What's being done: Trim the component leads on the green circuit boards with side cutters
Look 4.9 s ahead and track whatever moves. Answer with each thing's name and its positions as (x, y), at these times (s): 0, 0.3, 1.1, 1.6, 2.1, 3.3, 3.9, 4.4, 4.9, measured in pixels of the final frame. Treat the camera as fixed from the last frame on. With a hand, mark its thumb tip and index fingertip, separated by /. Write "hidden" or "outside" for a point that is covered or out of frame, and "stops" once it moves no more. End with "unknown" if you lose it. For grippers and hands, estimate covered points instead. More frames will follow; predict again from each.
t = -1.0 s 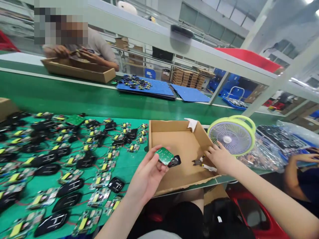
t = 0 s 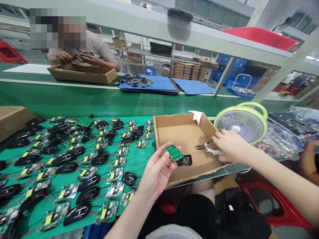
green circuit board with black plug housing: (175, 154) (176, 154) (180, 159) (181, 161) stops
side cutters with white-taped handle: (208, 147) (209, 145) (202, 172) (197, 172) stops
left hand: (172, 151)/(172, 144) (172, 152)/(172, 143) (180, 163)/(179, 150) (180, 167)/(180, 152) stops
right hand: (222, 153)/(216, 144) (222, 154)/(216, 139) (214, 193)/(210, 170) (206, 193)/(205, 168) (204, 193)/(206, 171) (205, 190)/(206, 172) stops

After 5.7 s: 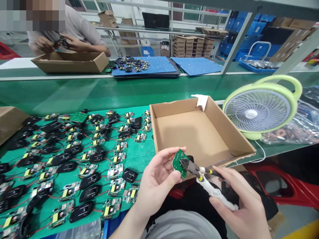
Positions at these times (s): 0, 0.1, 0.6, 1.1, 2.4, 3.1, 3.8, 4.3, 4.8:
left hand: (181, 170)/(180, 150) (181, 171)/(179, 151) (178, 171)/(177, 151) (177, 169)/(176, 150) (180, 172)/(179, 151) (178, 168)/(177, 150) (180, 162)/(177, 146) (177, 164)/(175, 146) (177, 165)/(176, 147)
right hand: (212, 190)/(214, 170) (213, 191)/(216, 170) (213, 192)/(216, 170) (212, 191)/(214, 169) (211, 190)/(214, 169) (208, 186)/(211, 170) (208, 184)/(211, 169) (207, 191)/(212, 183) (211, 196)/(212, 172)

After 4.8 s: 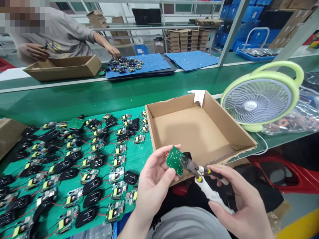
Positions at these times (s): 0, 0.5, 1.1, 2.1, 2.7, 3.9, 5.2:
side cutters with white-taped handle: (202, 176) (197, 176) (196, 176) (195, 178) (195, 180) (194, 181) (212, 169)
left hand: (174, 166)/(172, 147) (174, 166)/(172, 148) (175, 165)/(171, 147) (165, 163)/(170, 147) (164, 164)/(170, 147) (165, 164)/(170, 148) (170, 154)/(175, 144)
right hand: (212, 194)/(212, 170) (211, 193)/(209, 171) (212, 194)/(207, 172) (205, 197)/(204, 168) (205, 198)/(206, 174) (207, 198)/(204, 176) (216, 188)/(216, 166)

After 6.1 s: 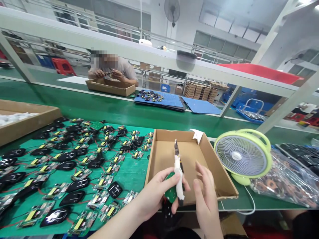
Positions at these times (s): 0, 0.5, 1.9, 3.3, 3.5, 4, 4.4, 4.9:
green circuit board with black plug housing: (171, 191) (180, 189) (203, 173) (195, 165) (188, 165) (192, 165) (191, 166) (195, 166)
side cutters with white-taped handle: (177, 166) (173, 157) (109, 149) (143, 163) (154, 165) (165, 167) (172, 173) (171, 172)
left hand: (184, 172)/(184, 184) (181, 162)/(182, 169) (109, 156)/(121, 158) (151, 173)/(154, 164) (156, 171)/(159, 165) (159, 171)/(164, 164) (163, 174)/(163, 174) (157, 177)/(161, 173)
right hand: (196, 181)/(194, 167) (174, 187)/(178, 171) (202, 171)/(203, 165) (191, 163)/(193, 160) (188, 167)/(186, 163) (194, 170)/(192, 159) (195, 170)/(194, 161) (199, 169)/(199, 161)

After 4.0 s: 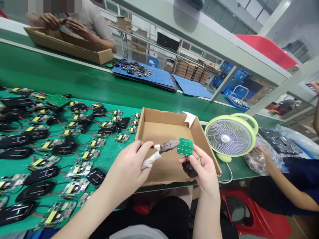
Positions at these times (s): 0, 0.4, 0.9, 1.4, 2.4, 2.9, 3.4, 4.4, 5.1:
green circuit board with black plug housing: (185, 149) (183, 149) (187, 149) (187, 150) (183, 151) (182, 152) (181, 153) (182, 155) (185, 156)
side cutters with white-taped handle: (156, 151) (163, 157) (161, 156) (161, 155) (162, 158) (163, 159) (163, 160) (116, 133) (104, 132)
left hand: (148, 156)/(154, 148) (153, 158)/(153, 158) (146, 161)/(151, 157) (147, 160)/(152, 155) (150, 160)/(153, 156) (151, 159)/(153, 159) (148, 162)/(152, 163) (121, 139)/(134, 139) (107, 135)/(109, 145)
right hand: (189, 154)/(185, 142) (188, 153)/(186, 144) (192, 152)/(191, 144) (191, 153)/(191, 145) (189, 153)/(186, 144) (187, 154)/(184, 146) (186, 154)/(183, 146) (189, 153)/(190, 144) (191, 154)/(191, 146)

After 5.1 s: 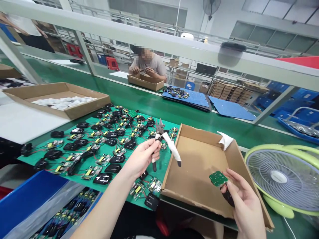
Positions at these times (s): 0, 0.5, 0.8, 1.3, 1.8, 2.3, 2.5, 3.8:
green circuit board with black plug housing: (219, 180) (219, 180) (220, 180) (219, 180) (223, 180) (224, 188) (222, 189) (220, 174)
side cutters with white-taped handle: (160, 139) (146, 129) (146, 130) (135, 132) (137, 136) (196, 183) (204, 176) (192, 170)
left hand: (163, 141)/(160, 149) (145, 135)/(147, 147) (145, 133)/(147, 145) (135, 130)/(138, 142) (146, 137)/(148, 136) (202, 187)/(203, 190) (215, 185)/(213, 190) (183, 170)/(193, 165)
right hand: (227, 179)/(227, 171) (227, 179)/(226, 171) (227, 180)/(227, 172) (227, 180)/(227, 172) (231, 179)/(230, 173) (234, 201)/(234, 194) (229, 202)/(237, 194) (216, 178)/(228, 171)

